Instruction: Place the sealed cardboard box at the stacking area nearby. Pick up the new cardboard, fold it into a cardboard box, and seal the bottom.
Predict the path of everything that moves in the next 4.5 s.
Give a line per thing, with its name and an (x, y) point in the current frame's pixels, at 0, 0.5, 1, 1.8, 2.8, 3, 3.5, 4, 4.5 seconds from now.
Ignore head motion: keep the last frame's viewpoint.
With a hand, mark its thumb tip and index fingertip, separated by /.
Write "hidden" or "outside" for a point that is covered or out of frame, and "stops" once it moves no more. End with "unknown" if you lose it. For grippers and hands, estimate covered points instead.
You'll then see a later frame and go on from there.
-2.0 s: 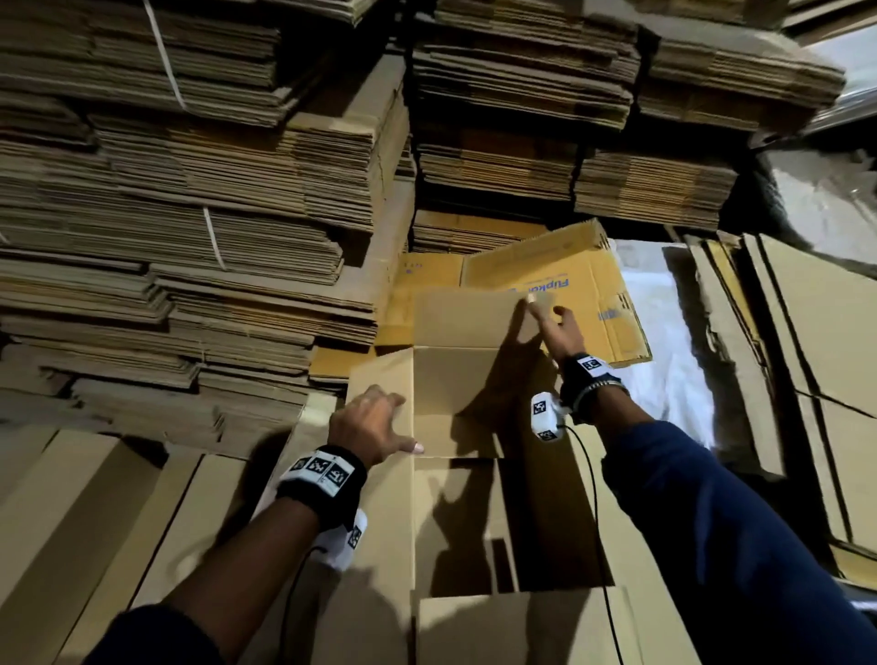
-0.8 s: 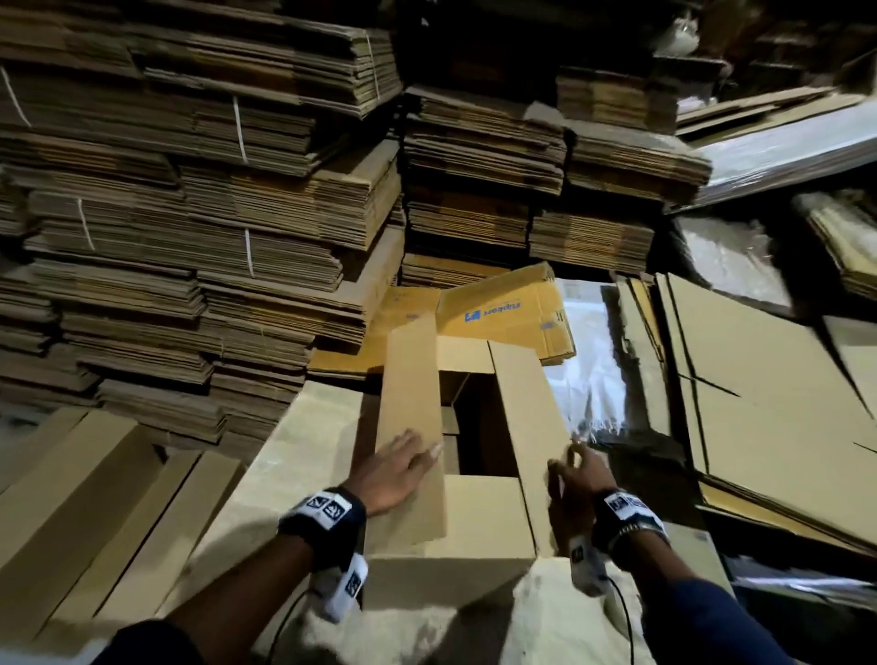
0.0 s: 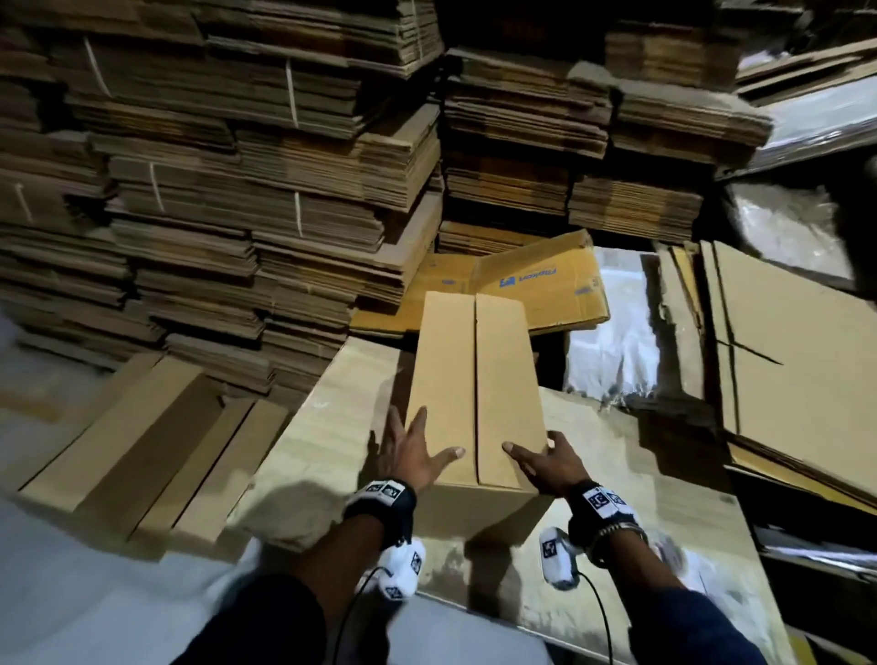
brown cardboard box: (476, 404) (450, 403) (301, 335) (190, 409) (205, 425) stops
brown cardboard box: (798, 367) (798, 367) (798, 367) (798, 367) (798, 367) (798, 367) (798, 367) (798, 367) (857, 371)
left hand: (463, 449)/(424, 405) (427, 452)/(371, 425) (229, 387)/(213, 356) (117, 444)/(112, 427) (206, 431)/(223, 408) (280, 420)/(296, 396) (508, 462)/(510, 436) (703, 488)/(705, 467) (776, 418)/(743, 391)
right hand: (504, 443)/(543, 438) (466, 457)/(496, 455) (269, 394)/(319, 383) (137, 451)/(177, 444) (228, 419)/(257, 406) (314, 416)/(334, 409) (559, 456)/(568, 450) (725, 509)/(733, 506) (827, 472)/(848, 464)

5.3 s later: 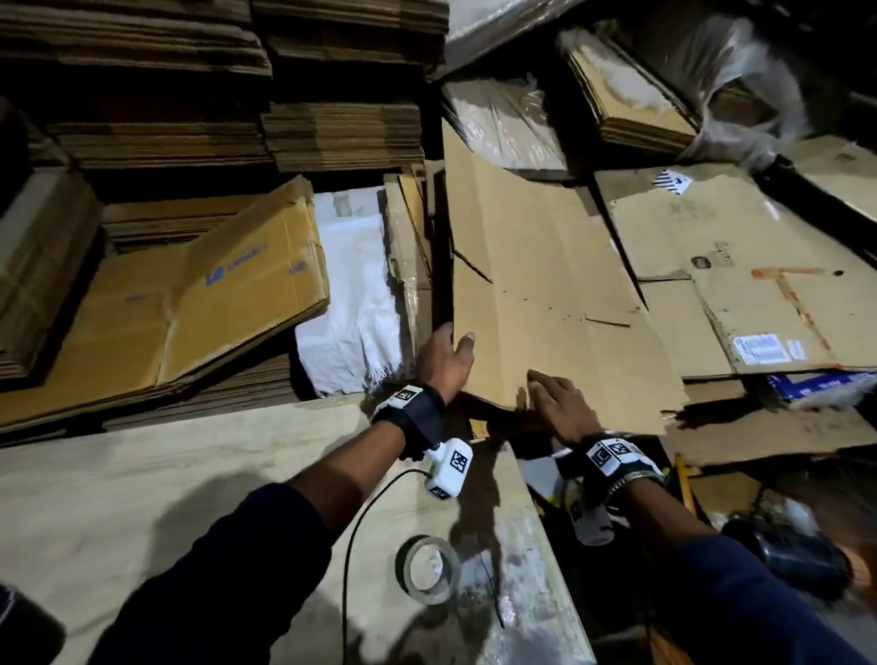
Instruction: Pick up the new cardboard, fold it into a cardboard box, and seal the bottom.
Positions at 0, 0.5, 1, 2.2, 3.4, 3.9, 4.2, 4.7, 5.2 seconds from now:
brown cardboard box: (555, 295) (323, 280) (257, 414) (190, 432) (146, 503) (144, 518) (145, 519) (144, 539) (153, 539)
left hand: (470, 333)/(451, 328) (160, 423)/(172, 405) outside outside outside outside outside outside outside
right hand: (531, 384)/(530, 375) (300, 445)/(344, 433) outside/(92, 470) outside (61, 636)/(111, 639) outside outside/(206, 546) outside/(104, 646) outside

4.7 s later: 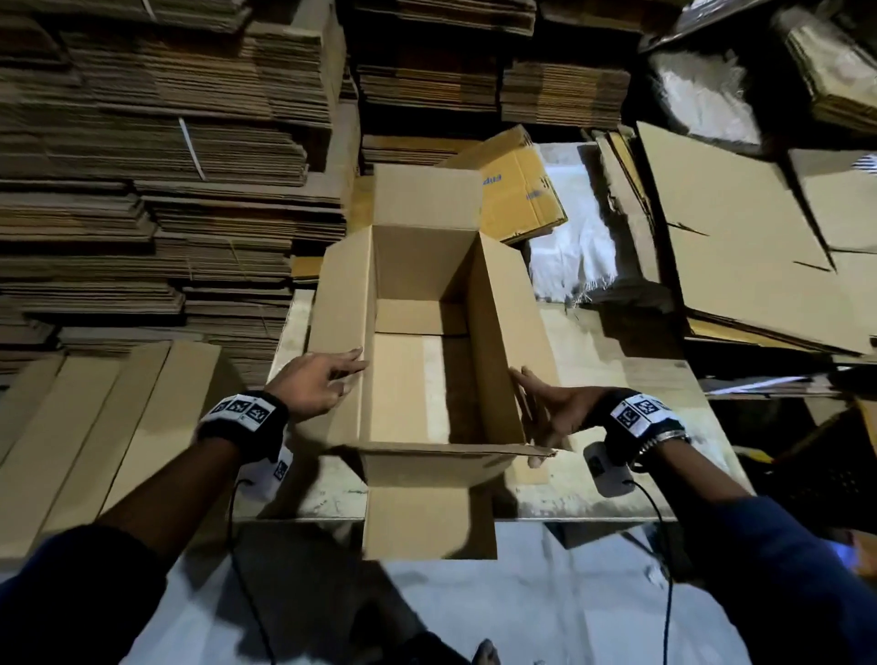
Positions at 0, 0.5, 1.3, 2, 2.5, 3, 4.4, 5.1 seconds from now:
brown cardboard box: (425, 363) (421, 361) (418, 355) (426, 361) (433, 366) (420, 361) (432, 359) (436, 349)
left hand: (341, 387)/(368, 362) (366, 360)/(361, 361) (365, 314)/(354, 305) (366, 323)/(356, 275) (368, 322)/(348, 280) (330, 303)/(307, 280) (416, 391)/(412, 343) (473, 362)/(467, 338)
right hand: (539, 456)/(520, 367) (491, 407)/(521, 389) (476, 336)/(495, 318) (451, 249)/(473, 234) (471, 209)/(465, 223) (452, 277)/(463, 264) (473, 362)/(488, 355) (477, 384)/(506, 353)

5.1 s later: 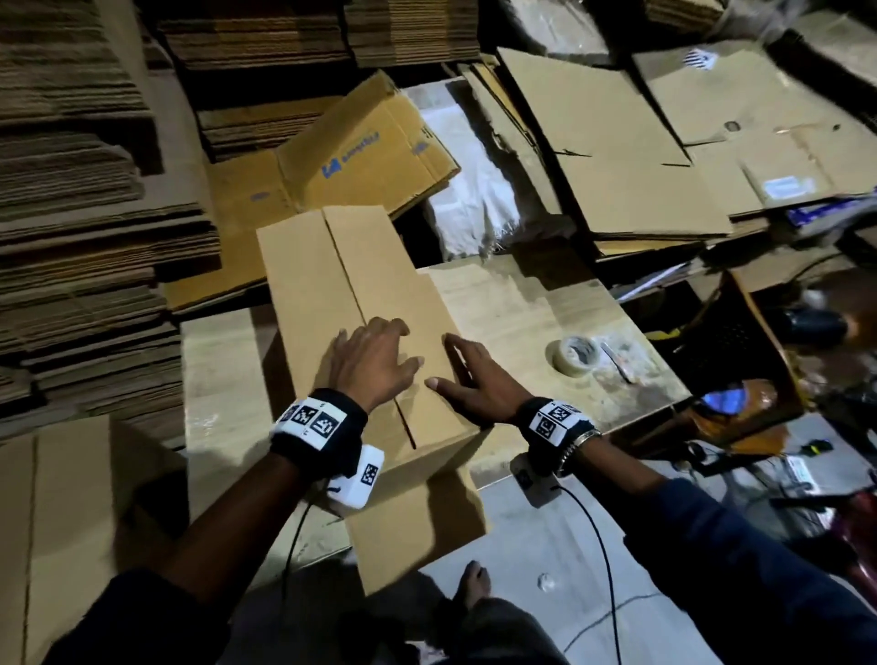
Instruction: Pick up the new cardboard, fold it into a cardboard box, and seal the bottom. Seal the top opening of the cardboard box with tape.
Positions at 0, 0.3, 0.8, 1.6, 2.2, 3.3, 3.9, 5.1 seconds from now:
roll of clear tape: (577, 355) (577, 355) (577, 355) (579, 335) (462, 255) (355, 294) (341, 274) (344, 273)
left hand: (420, 358)/(405, 333) (546, 346)/(530, 327) (591, 377)/(582, 359) (593, 333)/(576, 315) (487, 241)/(478, 255) (367, 290)/(365, 286) (351, 267)/(347, 268) (353, 263)/(358, 273)
right hand: (432, 379)/(448, 335) (528, 358)/(531, 343) (607, 367)/(612, 356) (597, 319)/(596, 320) (478, 225)/(469, 228) (341, 267)/(347, 268) (311, 204)/(316, 211) (307, 220)/(312, 230)

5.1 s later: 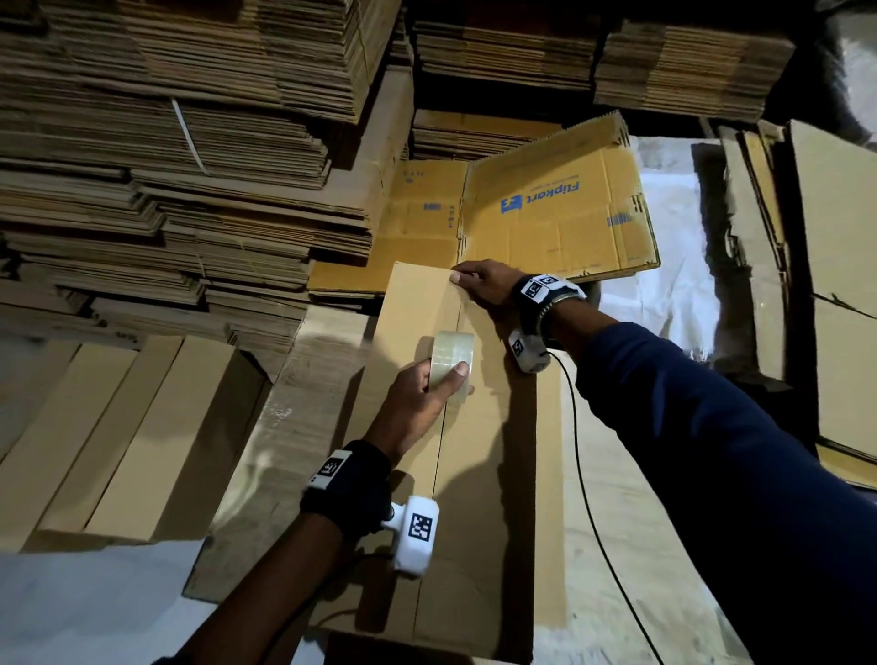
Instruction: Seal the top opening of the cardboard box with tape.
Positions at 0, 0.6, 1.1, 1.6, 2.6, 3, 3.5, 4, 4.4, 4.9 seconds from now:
roll of clear tape: (452, 362) (448, 404) (446, 410) (441, 459) (422, 564) (409, 599) outside outside (414, 663) (411, 664)
left hand: (463, 366)/(466, 373) (459, 391)/(463, 410) (459, 408)/(465, 425) (458, 471)/(460, 470) (437, 593)/(450, 557) (418, 620)/(434, 607) outside outside/(378, 653) outside/(410, 602) (426, 638)/(427, 638)
right hand: (450, 275)/(453, 281) (453, 287)/(451, 259) (440, 361)/(440, 317) (432, 396)/(435, 346) (420, 476)/(434, 413) (427, 501)/(427, 441) (412, 520)/(430, 450) (386, 624)/(415, 517) (405, 642)/(420, 543) (408, 626)/(429, 543)

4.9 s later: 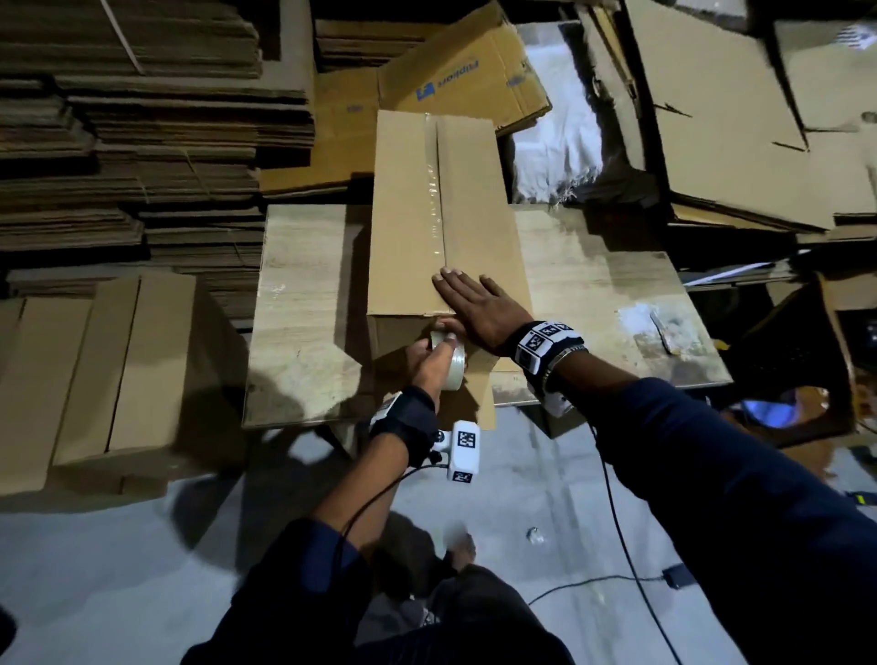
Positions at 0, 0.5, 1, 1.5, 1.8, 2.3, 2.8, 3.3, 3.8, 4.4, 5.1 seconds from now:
roll of clear tape: (448, 361) (445, 362) (445, 362) (445, 362) (445, 362) (445, 363) (444, 363) (447, 366) (444, 379) (445, 379) (420, 389)
small cutter blade: (662, 332) (662, 332) (662, 332) (657, 331) (645, 316) (522, 227) (447, 275) (445, 275) (457, 294) (454, 329) (491, 316)
left hand: (454, 338)/(454, 345) (540, 332)/(546, 323) (600, 368)/(601, 356) (593, 386)/(586, 361) (598, 368)/(594, 348) (552, 280)/(551, 271) (440, 320)/(433, 339) (449, 330)/(433, 337) (444, 344)/(446, 345) (451, 340)/(450, 344) (421, 355)/(422, 358)
right hand: (441, 321)/(440, 278) (549, 316)/(542, 297) (657, 362)/(658, 346) (665, 356)/(664, 353) (645, 333)/(652, 319) (530, 243)/(529, 240) (447, 320)/(453, 271) (447, 323)/(453, 266) (479, 317)/(481, 311) (483, 344)/(467, 334) (509, 332)/(504, 322)

